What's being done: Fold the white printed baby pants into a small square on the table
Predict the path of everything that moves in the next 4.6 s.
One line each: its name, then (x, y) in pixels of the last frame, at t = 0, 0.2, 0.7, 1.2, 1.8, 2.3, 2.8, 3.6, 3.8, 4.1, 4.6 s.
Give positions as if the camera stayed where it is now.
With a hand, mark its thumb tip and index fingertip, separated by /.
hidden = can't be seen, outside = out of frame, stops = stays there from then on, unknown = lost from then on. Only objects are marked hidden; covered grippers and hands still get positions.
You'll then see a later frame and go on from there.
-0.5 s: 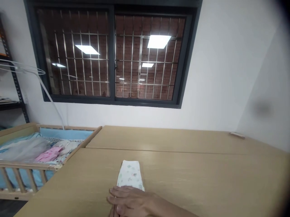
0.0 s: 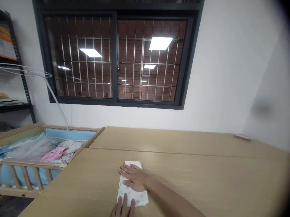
white printed baby pants: (133, 186) (132, 186) (131, 185) (133, 191) (134, 177) (134, 177) (134, 177) (136, 175) (137, 172) (138, 177) (138, 187)
right hand: (124, 182)/(119, 171) (126, 172)/(123, 162) (132, 177)/(131, 172) (148, 216)/(141, 210) (144, 171)/(143, 164) (141, 169)/(140, 159) (136, 179)/(135, 167) (146, 184)/(139, 172) (146, 172)/(143, 162) (142, 163)/(143, 152) (139, 173)/(138, 165)

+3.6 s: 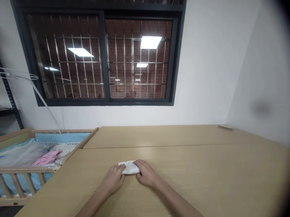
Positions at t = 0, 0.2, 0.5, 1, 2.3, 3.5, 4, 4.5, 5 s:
white printed baby pants: (129, 168) (129, 164) (130, 168) (132, 178) (131, 179) outside outside outside (132, 199)
left hand: (121, 174)/(126, 168) (123, 165)/(125, 165) (124, 175)/(120, 165) (128, 188)/(127, 181) (122, 178)/(118, 184) unknown
right hand: (139, 174)/(133, 165) (138, 163)/(135, 155) (134, 155)/(134, 146) (132, 166)/(132, 159) (130, 170)/(131, 164) outside outside (137, 203)/(126, 189) (151, 149)/(151, 148)

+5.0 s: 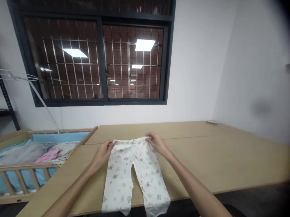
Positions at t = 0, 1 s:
white printed baby pants: (133, 172) (133, 165)
left hand: (113, 141)/(114, 143) (122, 146)/(119, 145)
right hand: (147, 136)/(146, 136) (143, 142)/(141, 143)

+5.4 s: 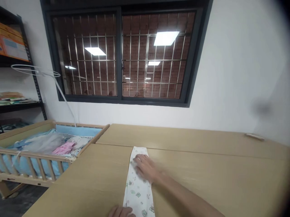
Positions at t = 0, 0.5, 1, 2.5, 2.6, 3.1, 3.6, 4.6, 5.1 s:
white printed baby pants: (139, 184) (139, 189) (142, 186) (142, 170) (141, 169) (140, 171) (142, 168) (141, 158) (140, 158)
right hand: (138, 166)/(134, 162) outside (158, 216)/(151, 216) (133, 184)/(127, 175) (135, 177)/(129, 169) (139, 160)/(136, 152) (150, 198)/(146, 182) (150, 152)/(149, 147) (141, 160)/(140, 153)

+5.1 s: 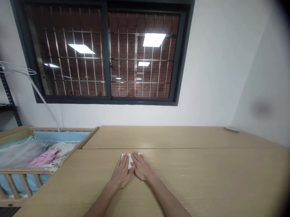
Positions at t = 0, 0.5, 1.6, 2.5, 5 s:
white printed baby pants: (130, 160) (131, 161) (134, 167) (132, 167) hidden
left hand: (133, 166)/(129, 156) (131, 170)/(128, 157) (131, 169)/(128, 166) (143, 182)/(137, 171) unknown
right hand: (132, 163)/(131, 154) (136, 168)/(133, 156) (132, 152)/(131, 147) (129, 157)/(127, 152) unknown

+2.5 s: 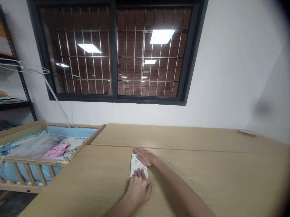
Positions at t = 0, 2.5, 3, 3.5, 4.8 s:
white printed baby pants: (138, 166) hidden outside outside (141, 185)

